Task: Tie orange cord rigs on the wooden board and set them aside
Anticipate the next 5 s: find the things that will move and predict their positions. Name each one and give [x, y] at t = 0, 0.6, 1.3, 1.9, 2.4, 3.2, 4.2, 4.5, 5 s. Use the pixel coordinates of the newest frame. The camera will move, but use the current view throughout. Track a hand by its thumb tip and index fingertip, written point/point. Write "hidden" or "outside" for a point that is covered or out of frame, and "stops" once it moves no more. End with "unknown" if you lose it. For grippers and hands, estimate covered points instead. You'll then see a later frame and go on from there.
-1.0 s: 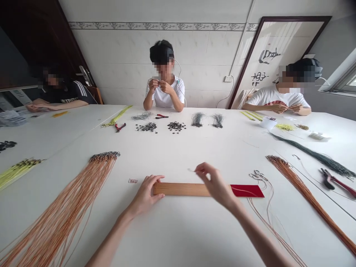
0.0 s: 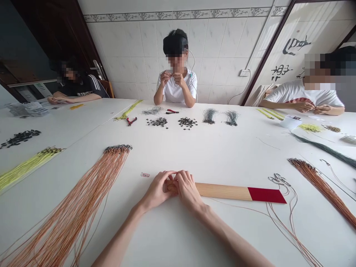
left hand: [176, 191]/[178, 175] [173, 191]/[176, 175] [170, 187]/[175, 178] [170, 186]/[174, 181] [171, 187]/[173, 183] [169, 187]/[173, 184] stops

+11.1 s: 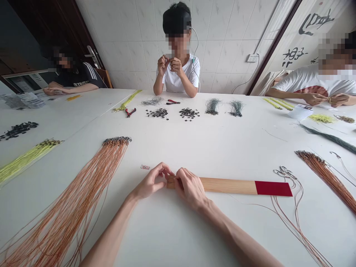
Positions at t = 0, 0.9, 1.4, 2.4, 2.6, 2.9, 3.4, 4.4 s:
left hand: [163, 183]/[170, 176] [162, 177]/[166, 172] [162, 176]/[165, 171] [164, 184]/[170, 179] stops

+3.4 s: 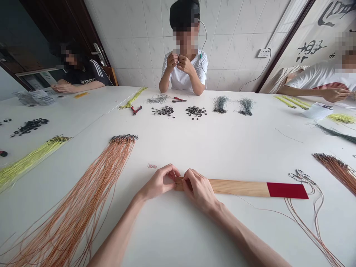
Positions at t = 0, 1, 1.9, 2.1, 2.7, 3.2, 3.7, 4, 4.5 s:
left hand: [173, 184]/[178, 180] [173, 185]/[178, 180] [173, 184]/[178, 180] [174, 184]/[179, 180] [169, 184]/[178, 179] [167, 173]/[171, 171] [169, 175]/[175, 174] [172, 176]/[178, 174] [175, 172]/[177, 173]

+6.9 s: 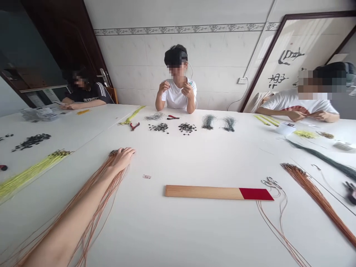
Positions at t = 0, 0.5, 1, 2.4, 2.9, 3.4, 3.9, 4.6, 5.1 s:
wooden board with red end: [217, 193] [217, 193] [217, 193] [211, 192] [226, 195] stops
orange cord rig with hook: hidden hidden hidden [297, 234] [285, 217] [249, 230] [249, 230] [244, 226] [241, 222]
left hand: [132, 154]/[137, 154] [141, 163]/[144, 161] [150, 175]/[151, 171] [171, 194]/[173, 187] [179, 195]/[182, 181] [177, 196]/[179, 187] stops

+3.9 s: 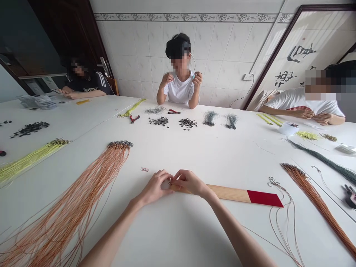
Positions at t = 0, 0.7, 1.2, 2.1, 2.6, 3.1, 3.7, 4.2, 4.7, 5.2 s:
orange cord rig with hook: [244, 226] [239, 223] [236, 219] stops
left hand: [174, 191]/[175, 182] [173, 190]/[175, 181] [173, 189]/[175, 181] [170, 184]/[175, 180] stops

